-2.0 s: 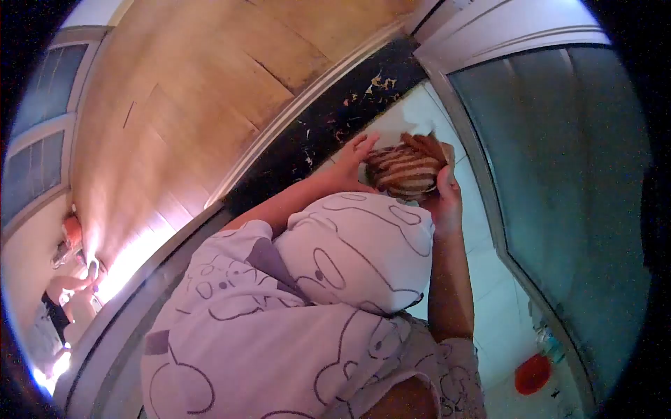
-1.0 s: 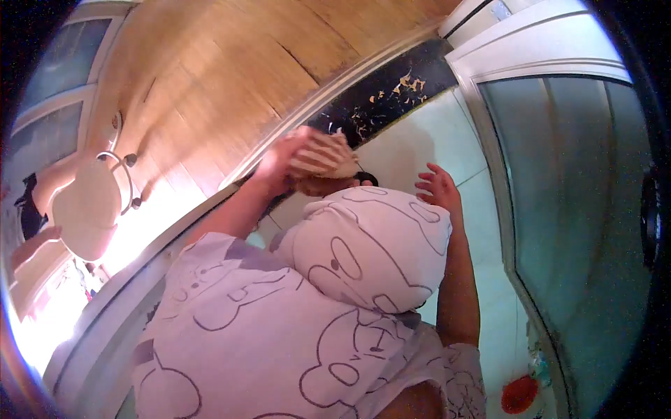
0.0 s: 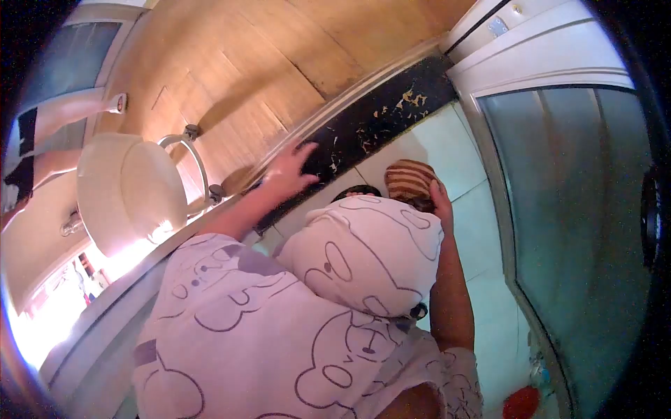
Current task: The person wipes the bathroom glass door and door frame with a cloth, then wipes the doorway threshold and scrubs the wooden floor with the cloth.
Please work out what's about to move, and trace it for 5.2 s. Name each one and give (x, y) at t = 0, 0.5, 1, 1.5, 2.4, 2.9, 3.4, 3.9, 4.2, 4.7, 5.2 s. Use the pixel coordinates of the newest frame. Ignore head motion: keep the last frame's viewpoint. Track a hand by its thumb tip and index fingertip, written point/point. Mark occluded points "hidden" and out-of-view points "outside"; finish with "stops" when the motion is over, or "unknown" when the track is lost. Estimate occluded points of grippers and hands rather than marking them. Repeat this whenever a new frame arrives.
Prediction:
brown striped cloth: (410, 183) (357, 176) (380, 150) (438, 103) (409, 106) (399, 102) (349, 100) (319, 106) (330, 88) (353, 75) (262, 150)
left hand: (313, 181)/(312, 142) (343, 191)/(333, 166) (365, 167)/(372, 143) (422, 108)/(423, 94) (399, 114)/(404, 101) (384, 118)/(387, 105) (349, 96)/(345, 84) (312, 112)/(322, 98) (322, 104)/(334, 90) (352, 80)/(360, 68) (253, 172)/(260, 159)
right hand: (434, 182)/(427, 171) (384, 185)/(396, 162) (414, 207)/(419, 202) (416, 216)/(417, 211) (412, 206)/(411, 205) (406, 220)/(407, 213) (398, 208)/(397, 208) (420, 204)/(416, 206) (416, 196)/(410, 197) (406, 204)/(401, 209) (436, 209)/(429, 208)

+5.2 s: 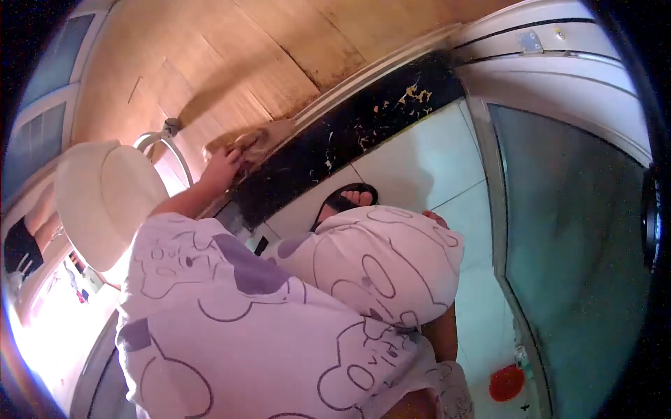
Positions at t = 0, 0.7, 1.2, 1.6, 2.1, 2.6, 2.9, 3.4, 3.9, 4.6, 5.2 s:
brown striped cloth: (250, 145) (306, 96) (297, 32) (359, 36) (304, 14) (333, 29) (261, 82) (276, 97) (226, 140) (219, 163) (309, 90)
left hand: (240, 169)/(247, 154) (293, 116)/(310, 102) (316, 33)/(319, 18) (388, 44)/(400, 31) (301, 24)/(306, 8) (333, 54)/(342, 37) (291, 77)/(294, 62) (270, 121)/(282, 103) (260, 130)/(252, 129) (238, 191)/(232, 168) (325, 112)/(329, 93)
right hand: (434, 212)/(427, 209) (440, 211)/(434, 208) (419, 215)/(413, 213) (424, 219)/(420, 216) (436, 223)/(430, 217) (430, 221)/(423, 216) (426, 217)/(419, 212) (439, 220)/(433, 216) (426, 229)/(415, 223) (437, 233)/(429, 228) (428, 223)/(423, 218)

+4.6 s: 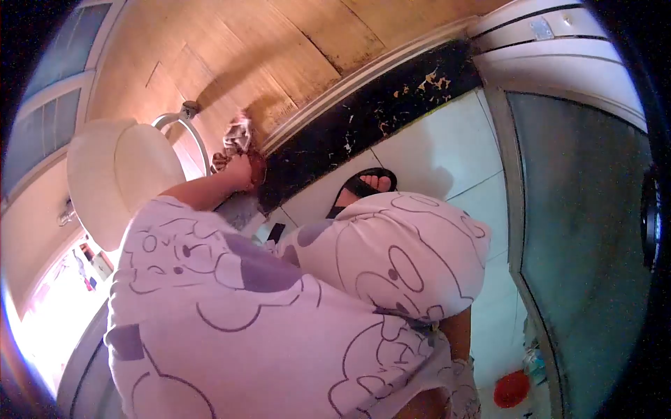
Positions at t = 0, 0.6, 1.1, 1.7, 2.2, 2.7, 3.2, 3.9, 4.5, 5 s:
brown striped cloth: (237, 145) (329, 74) (266, 134) (367, 64) (490, 160) (517, 338) (488, 367) (484, 392) outside outside
left hand: (255, 174)/(250, 150) (345, 96)/(350, 77) (283, 138)/(286, 123) (366, 83)/(377, 72) (493, 115)/(509, 135) (494, 300)/(521, 285) (457, 364)/(465, 362) (465, 400)/(466, 392) outside outside
right hand: (455, 221)/(447, 217) (446, 210)/(442, 205) (451, 213)/(442, 210) (458, 207)/(449, 204) (521, 205)/(515, 179) (501, 356)/(516, 351) (470, 373)/(483, 373) (475, 398)/(477, 394) outside outside

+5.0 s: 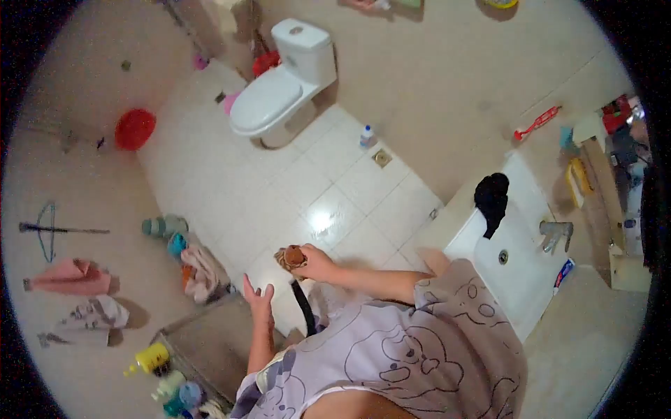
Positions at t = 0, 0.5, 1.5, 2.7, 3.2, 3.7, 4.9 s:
brown striped cloth: (291, 258) (258, 181) (278, 126) (263, 127) (378, 126) (431, 95) outside
round silver scouring pad with yellow rim: (500, 3) (500, 3) (507, 16) (496, 65) (418, 115) (430, 92) (494, 8)
left hand: (267, 282)/(247, 275) (256, 171)/(254, 165) (278, 118)/(273, 116) (265, 119)/(268, 115) (404, 117)/(421, 106) (456, 81)/(456, 83) outside
right hand: (294, 271)/(295, 254) (380, 70)/(388, 72) outside (501, 6)/(504, 18) (437, 131)/(439, 130) (460, 92)/(463, 91) outside

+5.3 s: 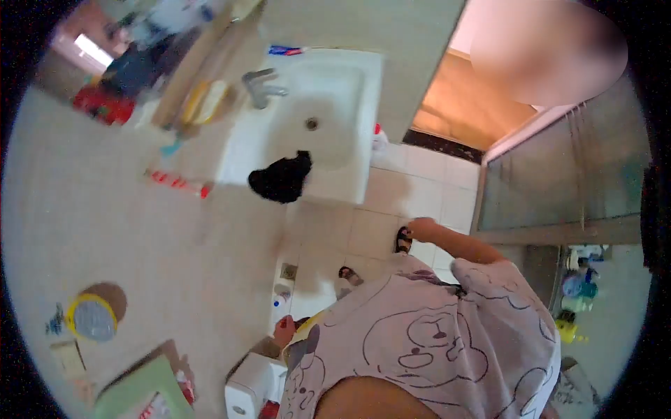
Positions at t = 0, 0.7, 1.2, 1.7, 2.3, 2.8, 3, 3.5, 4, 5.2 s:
brown striped cloth: (299, 327) (440, 146) (485, 79) (506, 62) (470, 38) (447, 49) (468, 70) (491, 67) (507, 81) (500, 98)
white rolling stool with backrest: hidden hidden (398, 79) (398, 79) (398, 79) (398, 79) (398, 79) (398, 80) (418, 73) (452, 65)
left hand: (291, 316)/(290, 318) (441, 148)/(428, 135) (485, 71)/(477, 71) (499, 56)/(494, 56) (472, 46)/(464, 45) (455, 49)/(453, 56) (472, 65)/(476, 74) (493, 61)/(499, 68) (513, 78)/(515, 83) (505, 95)/(504, 98)
right hand: (409, 238)/(412, 233) (490, 191)/(490, 193) (508, 160)/(507, 166) (510, 61)/(506, 64) (472, 28)/(470, 34) (442, 40)/(444, 43) (419, 46)/(416, 46) (391, 61)/(386, 59) (422, 55)/(418, 52) (449, 72)/(443, 78)

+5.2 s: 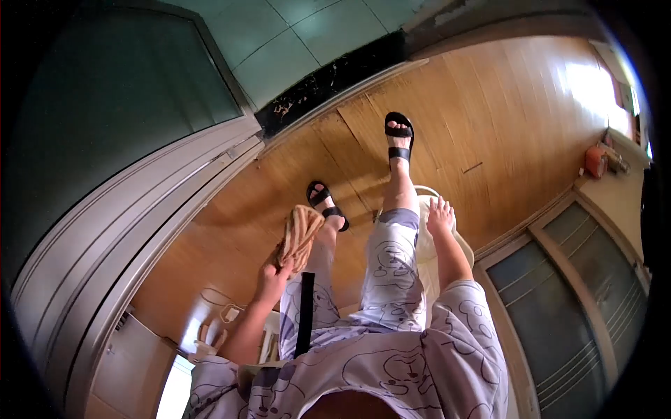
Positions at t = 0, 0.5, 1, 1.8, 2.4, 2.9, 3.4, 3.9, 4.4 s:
brown striped cloth: (299, 238) (335, 154) (328, 206) (415, 190) (459, 137) (459, 116) (479, 123) (482, 112) (423, 87)
white rolling stool with backrest: (432, 246) (402, 243) (399, 234) (399, 234) (399, 234) hidden hidden hidden hidden
left hand: (291, 259)/(289, 250) (331, 174)/(330, 168) (324, 229)/(320, 217) (408, 195)/(406, 185) (448, 142)/(442, 132) (415, 169)/(414, 160) (387, 198)/(383, 191) (387, 195)/(384, 187) (393, 192)/(388, 184)
right hand: (431, 221)/(432, 201) (421, 188)/(421, 173) (436, 195)/(438, 183) (419, 187)/(407, 170) (477, 127)/(477, 123) (452, 124)/(470, 117) (473, 131)/(479, 122) (477, 106)/(488, 102) (428, 82)/(427, 70)

